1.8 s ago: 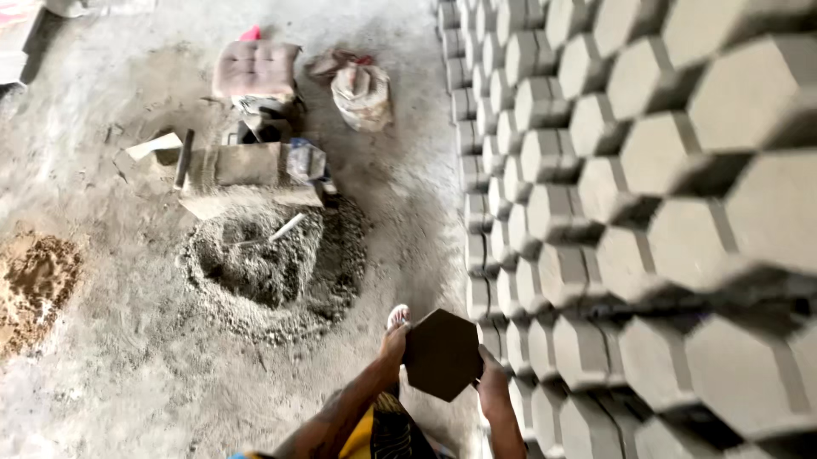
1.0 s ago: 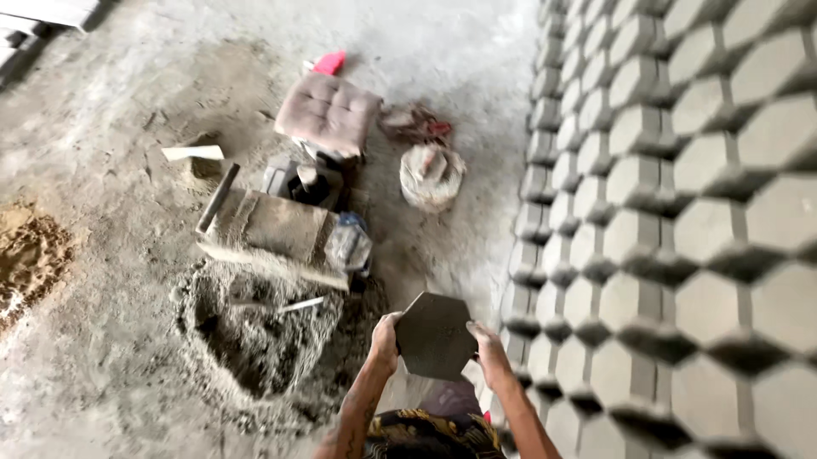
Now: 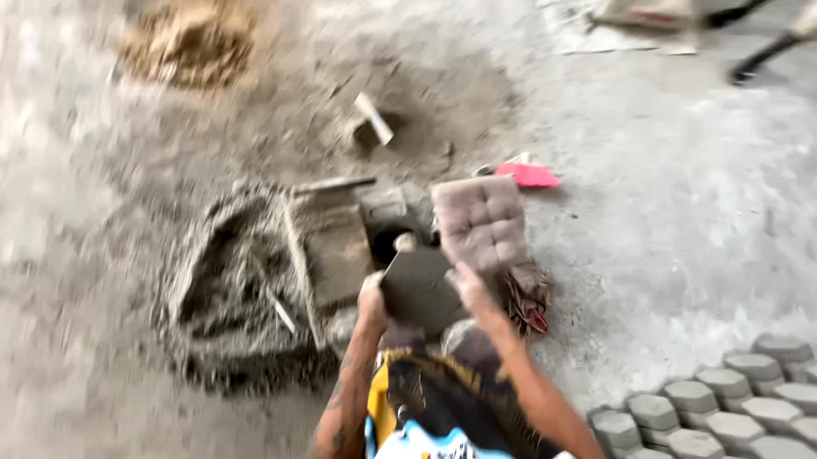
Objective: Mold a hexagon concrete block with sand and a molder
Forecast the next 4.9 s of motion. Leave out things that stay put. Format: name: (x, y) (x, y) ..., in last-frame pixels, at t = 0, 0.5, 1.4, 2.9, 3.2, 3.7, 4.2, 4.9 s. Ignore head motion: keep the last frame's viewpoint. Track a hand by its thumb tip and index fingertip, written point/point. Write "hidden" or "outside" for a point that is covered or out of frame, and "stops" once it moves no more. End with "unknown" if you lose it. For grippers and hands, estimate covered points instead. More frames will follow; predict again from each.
flat hexagonal base plate: (423, 288) (368, 190) (324, 267) (331, 266) (320, 279) (325, 267) (332, 266) (335, 268)
left hand: (380, 270)/(383, 269) (341, 209)/(345, 216) (339, 271)/(323, 285) (339, 271)/(329, 279) (325, 283)/(319, 293) (335, 265)/(332, 272) (344, 281)/(346, 284) (387, 299)/(398, 294)
right hand: (449, 273)/(450, 257) (372, 168)/(370, 158) (338, 259)/(316, 252) (359, 259)/(326, 257) (347, 270)/(316, 270) (350, 253)/(319, 257) (351, 254)/(330, 250) (374, 203)/(383, 205)

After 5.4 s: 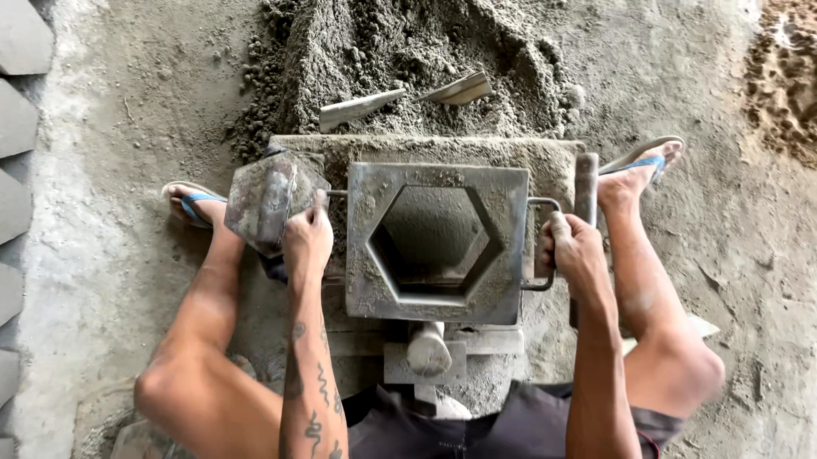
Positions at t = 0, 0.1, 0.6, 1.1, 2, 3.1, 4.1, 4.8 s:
metal hexagon mold with handles: (437, 244) (437, 227) (440, 217) stops
pale hand scraper: (360, 108) (360, 108) (360, 108) (380, 101) (369, 85) (385, 32) (345, 188) (428, 143)
brownish hand scraper: (457, 89) (457, 89) (457, 89) (432, 99) (451, 89) (517, 34) (412, 178) (461, 282)
left hand: (318, 192)/(333, 229) (321, 179)/(335, 215) (324, 145)/(322, 178) (362, 112)/(368, 98) (368, 96)/(371, 95) (389, 101)/(370, 57) (362, 222)/(350, 215) (409, 180)/(428, 154)
right hand: (555, 211)/(541, 230) (556, 191)/(543, 210) (552, 160)/(548, 165) (455, 106)/(448, 95) (446, 99)/(444, 102) (533, 82)/(528, 91) (462, 190)/(441, 182) (489, 269)/(502, 269)

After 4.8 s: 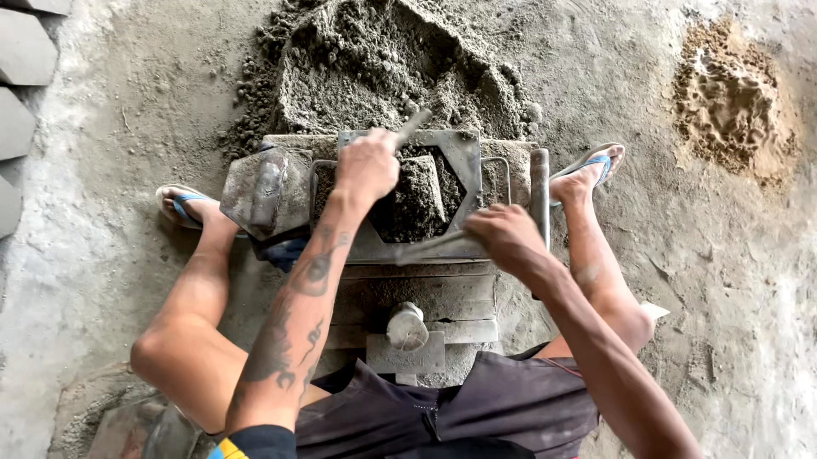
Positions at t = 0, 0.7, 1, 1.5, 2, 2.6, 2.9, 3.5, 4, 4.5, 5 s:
pale hand scraper: (406, 130) (338, 186) (336, 190) (353, 160) (382, 151) (420, 139) (339, 162) (401, 119) (370, 108) (384, 67) (386, 133)
brownish hand scraper: (437, 249) (433, 129) (417, 126) (481, 118) (463, 133) (441, 120) (399, 159) (466, 171) (443, 139) (436, 82) (426, 138)
left hand: (390, 161)/(406, 141) (340, 210)/(334, 204) (337, 214)/(327, 209) (361, 189)/(356, 172) unknown
right hand: (460, 237)/(471, 239) (448, 127)/(447, 131) (435, 122)/(429, 126) (488, 112)/(472, 109) (464, 128)/(453, 131) (472, 176)/(461, 155) (443, 173)/(420, 160) (497, 211)/(495, 208) (473, 180)/(465, 179) (480, 84)/(472, 89) (446, 134)/(440, 126)

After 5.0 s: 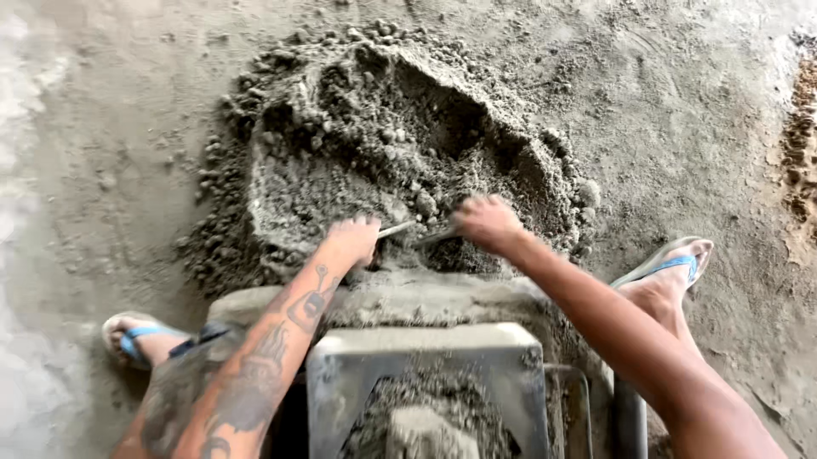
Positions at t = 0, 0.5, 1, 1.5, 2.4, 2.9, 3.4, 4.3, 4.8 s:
pale hand scraper: (389, 231) (351, 239) stops
brownish hand scraper: (443, 237) (469, 217) stops
wooden hexagonal tamper with handle: hidden hidden outside outside outside (418, 448) outside outside outside
thick metal rod: (629, 418) (629, 418) (629, 418) (629, 418) (629, 418) (629, 418) (619, 397) outside outside
left hand: (367, 253)/(373, 226) outside outside outside (417, 454)/(439, 413) (416, 457)/(432, 437) outside/(439, 426) outside/(353, 395) outside/(337, 403)
right hand: (469, 232)/(462, 219) outside/(224, 435) outside outside (477, 403)/(485, 428) (472, 414)/(475, 440) outside/(626, 458) outside outside

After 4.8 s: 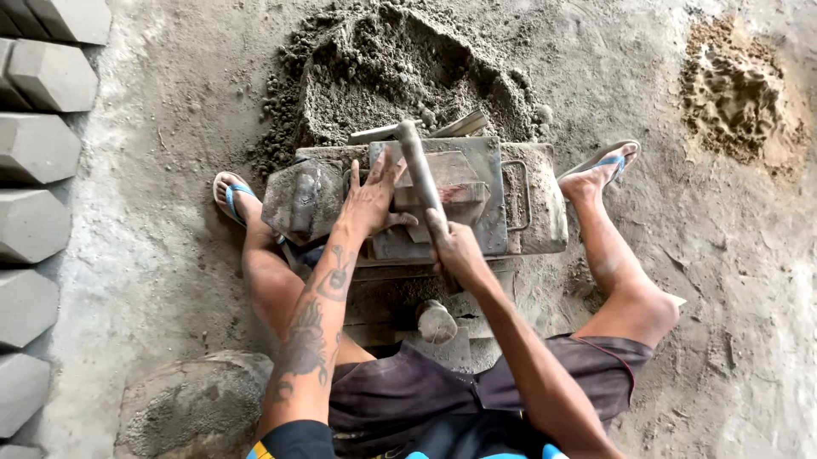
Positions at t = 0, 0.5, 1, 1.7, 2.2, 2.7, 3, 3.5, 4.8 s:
wooden hexagonal tamper with handle: (442, 195) (445, 196) (444, 197) (334, 206) (201, 428) (192, 431) stops
thick metal rod: (426, 198) (504, 223) (508, 216) (516, 202) stops
thin rectangular scoop sheet: (675, 301) (675, 301) (675, 301) (675, 301) (675, 301) (675, 301) (675, 301) (675, 301) (436, 188)
left hand: (423, 229)/(397, 154) (433, 223)/(422, 141) (446, 214)/(439, 162) (331, 235)/(313, 211) (189, 455)/(170, 452) (236, 338)/(222, 316) (634, 326)/(628, 274) (635, 352)/(609, 325) (330, 162)/(338, 162)
right hand: (432, 219)/(434, 253) (515, 221)/(498, 258) (515, 231)/(513, 243) (363, 226)/(342, 191) (202, 410)/(186, 415) (257, 308)/(251, 294) (621, 304)/(567, 240) (631, 334)/(634, 346) (437, 203)/(441, 209)

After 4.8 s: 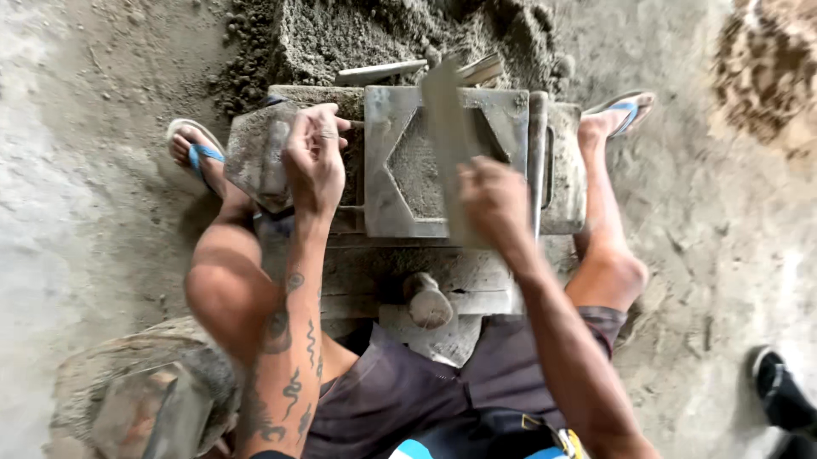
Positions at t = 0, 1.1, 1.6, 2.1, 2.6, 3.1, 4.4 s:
thin rectangular scoop sheet: (449, 150) (557, 158) (447, 197) (634, 168) (660, 290) (567, 316) (649, 204)
left hand: (326, 112)/(335, 111) (318, 102)/(335, 100) (342, 113)/(359, 110) (456, 149)/(457, 138) (740, 250)/(727, 252) (640, 271)/(630, 269) (436, 141)/(425, 103)
right hand: (457, 174)/(459, 181) (530, 174)/(534, 195) (481, 205)/(485, 214) (647, 199)/(643, 213) (639, 294)/(635, 292) (553, 308)/(552, 309) (632, 218)/(641, 225)

